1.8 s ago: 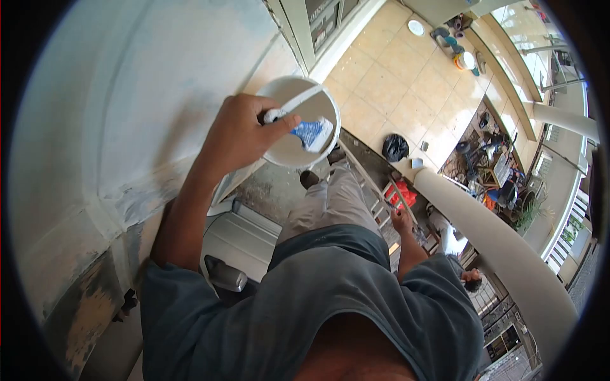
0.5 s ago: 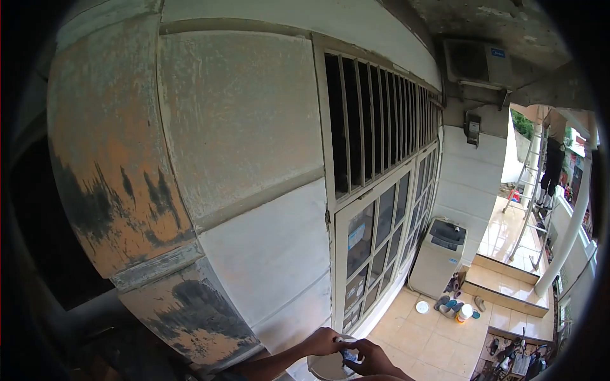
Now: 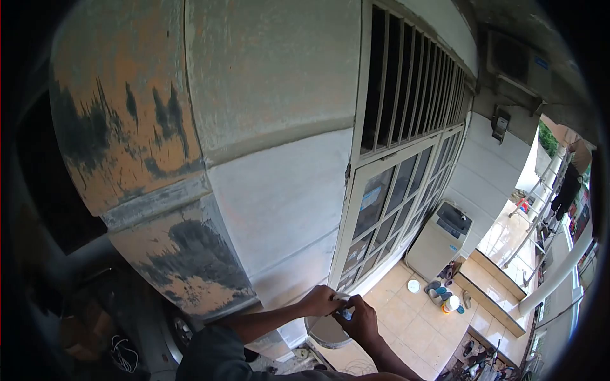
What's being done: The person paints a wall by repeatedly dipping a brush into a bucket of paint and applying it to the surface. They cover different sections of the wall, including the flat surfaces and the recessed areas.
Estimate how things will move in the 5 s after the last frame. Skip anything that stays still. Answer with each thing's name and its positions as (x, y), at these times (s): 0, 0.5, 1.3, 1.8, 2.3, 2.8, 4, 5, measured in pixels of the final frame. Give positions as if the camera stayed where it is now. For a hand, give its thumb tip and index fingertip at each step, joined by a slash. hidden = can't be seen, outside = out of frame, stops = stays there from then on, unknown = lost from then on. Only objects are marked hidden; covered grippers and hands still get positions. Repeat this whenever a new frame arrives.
white plastic paint bucket: (330, 326) (318, 332) (323, 318) (309, 318) (313, 316) (316, 314) (315, 316) (323, 328)
blue-handled paintbrush: (346, 311) (337, 311) (336, 316) (319, 326) (329, 310) (365, 313) (388, 322) (410, 9)
left hand: (345, 303)/(336, 307) (344, 317)/(330, 315) (345, 275)/(333, 305) (343, 278)/(327, 306) (339, 268)/(329, 300) (338, 265)/(328, 299) (340, 274)/(327, 304) (340, 287)/(329, 308)
right hand: (335, 314)/(351, 305) (332, 317)/(345, 308) (346, 324)/(342, 317) (323, 325)/(318, 320) (331, 313)/(332, 303) (395, 300)/(390, 300) (412, 304)/(411, 304) (440, 19)/(432, 16)

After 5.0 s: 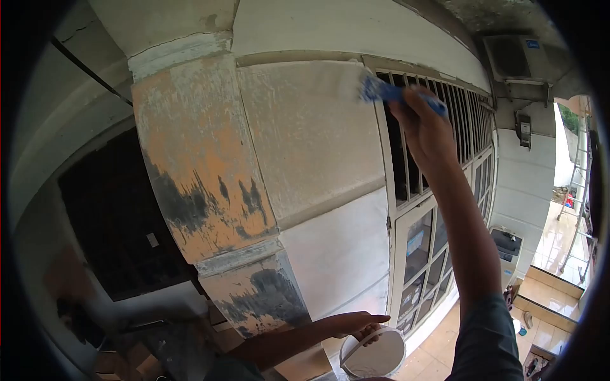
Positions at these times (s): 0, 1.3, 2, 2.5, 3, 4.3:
blue-handled paintbrush: (391, 93) (321, 72) (397, 73) (298, 50) (318, 206) (342, 110)
right hand: (411, 94)/(407, 91) (322, 64)/(322, 60) (393, 66)/(394, 66) (311, 38)/(307, 42) (319, 209)/(319, 203) (335, 110)/(336, 106)

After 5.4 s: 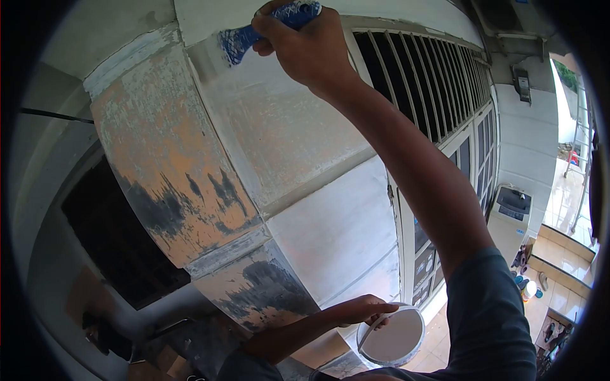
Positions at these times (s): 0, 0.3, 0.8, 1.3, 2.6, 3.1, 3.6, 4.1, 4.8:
white plastic paint bucket: (392, 335) (387, 337) (386, 336) (390, 334) (376, 319) stops
blue-handled paintbrush: (250, 36) (306, 35) (306, 73) (346, 71) (385, 329) (386, 328) (384, 330) (419, 311) (433, 308)
left hand: (395, 305)/(385, 324) (394, 304)/(385, 323) (396, 305)/(386, 323) (394, 305)/(388, 321) (384, 270)/(387, 302) (382, 276)/(389, 301) (383, 276)/(389, 300) (382, 276)/(390, 302) (378, 271)/(389, 300)
right hand: (265, 24)/(264, 27) (318, 21)/(316, 25) (303, 71)/(303, 65) (363, 60)/(360, 63) (392, 334)/(391, 330) (390, 329)/(389, 327) (388, 330)/(389, 331) (432, 298)/(430, 298) (453, 290)/(447, 293)

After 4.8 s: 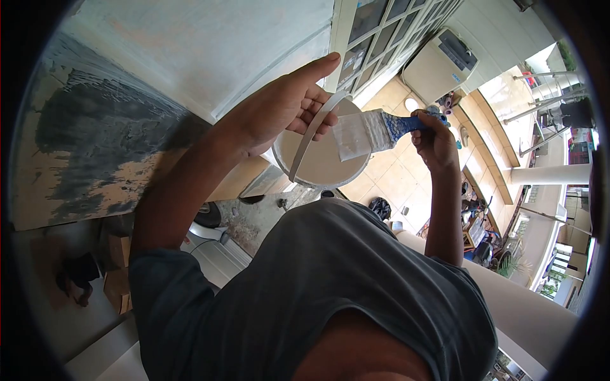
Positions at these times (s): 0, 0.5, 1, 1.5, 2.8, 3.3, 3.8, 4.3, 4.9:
white plastic paint bucket: (322, 145) (335, 146) (332, 165) (340, 156) (339, 158) (335, 158) (345, 153) (339, 156) (341, 160)
blue-handled paintbrush: (391, 128) outside hidden hidden hidden hidden hidden hidden hidden
left hand: (329, 51)/(338, 110) (306, 62)/(341, 109) (315, 80)/(338, 118) (322, 81)/(340, 122) (323, 84)/(335, 118) (322, 84)/(335, 119) (321, 87)/(339, 121) (322, 88)/(340, 122) (325, 91)/(341, 127)

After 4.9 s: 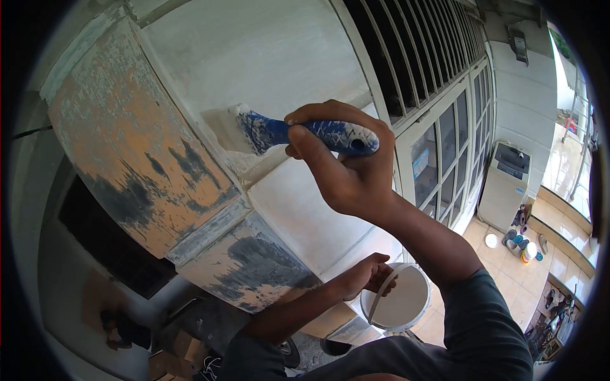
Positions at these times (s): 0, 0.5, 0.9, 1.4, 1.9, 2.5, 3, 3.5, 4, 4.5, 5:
blue-handled paintbrush: (281, 131) (390, 69) (260, 66) (362, 5) (243, 14) outside outside outside (311, 92) (395, 92) (436, 181)
right hand: (295, 136)/(294, 127) (400, 72)/(401, 65) (276, 59)/(274, 56) outside (247, 10)/(248, 13) outside outside outside (331, 89)/(322, 91) (397, 100)/(400, 92) (472, 190)/(469, 177)

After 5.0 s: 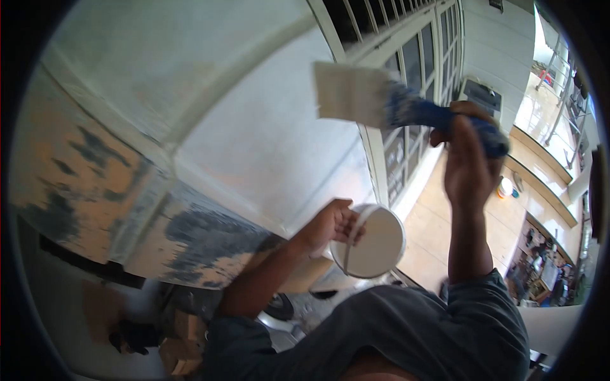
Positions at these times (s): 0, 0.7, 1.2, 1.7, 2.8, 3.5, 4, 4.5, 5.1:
white plastic paint bucket: (368, 242) (352, 243) (346, 248) (356, 251) (342, 245) (356, 233) (362, 254) (363, 251) (370, 253)
blue-handled paintbrush: (410, 110) (368, 252) (363, 252) hidden (383, 226) (415, 199) (329, 52) (231, 68) (238, 79)
left hand: (345, 200)/(364, 223) (342, 201)/(361, 222) (347, 204)/(359, 224) (352, 245)/(350, 236) (343, 204)/(340, 209) (338, 169)/(345, 200) (348, 214)/(353, 223) (349, 216)/(353, 229) (357, 225)/(360, 234)
right hand: (463, 123)/(456, 106) (374, 253)/(369, 253) (371, 255)/(367, 251) (370, 255)/(369, 257) (393, 217)/(393, 213) (445, 185)/(436, 189) (405, 53)/(382, 41) (251, 72)/(251, 60) (254, 94)/(245, 78)

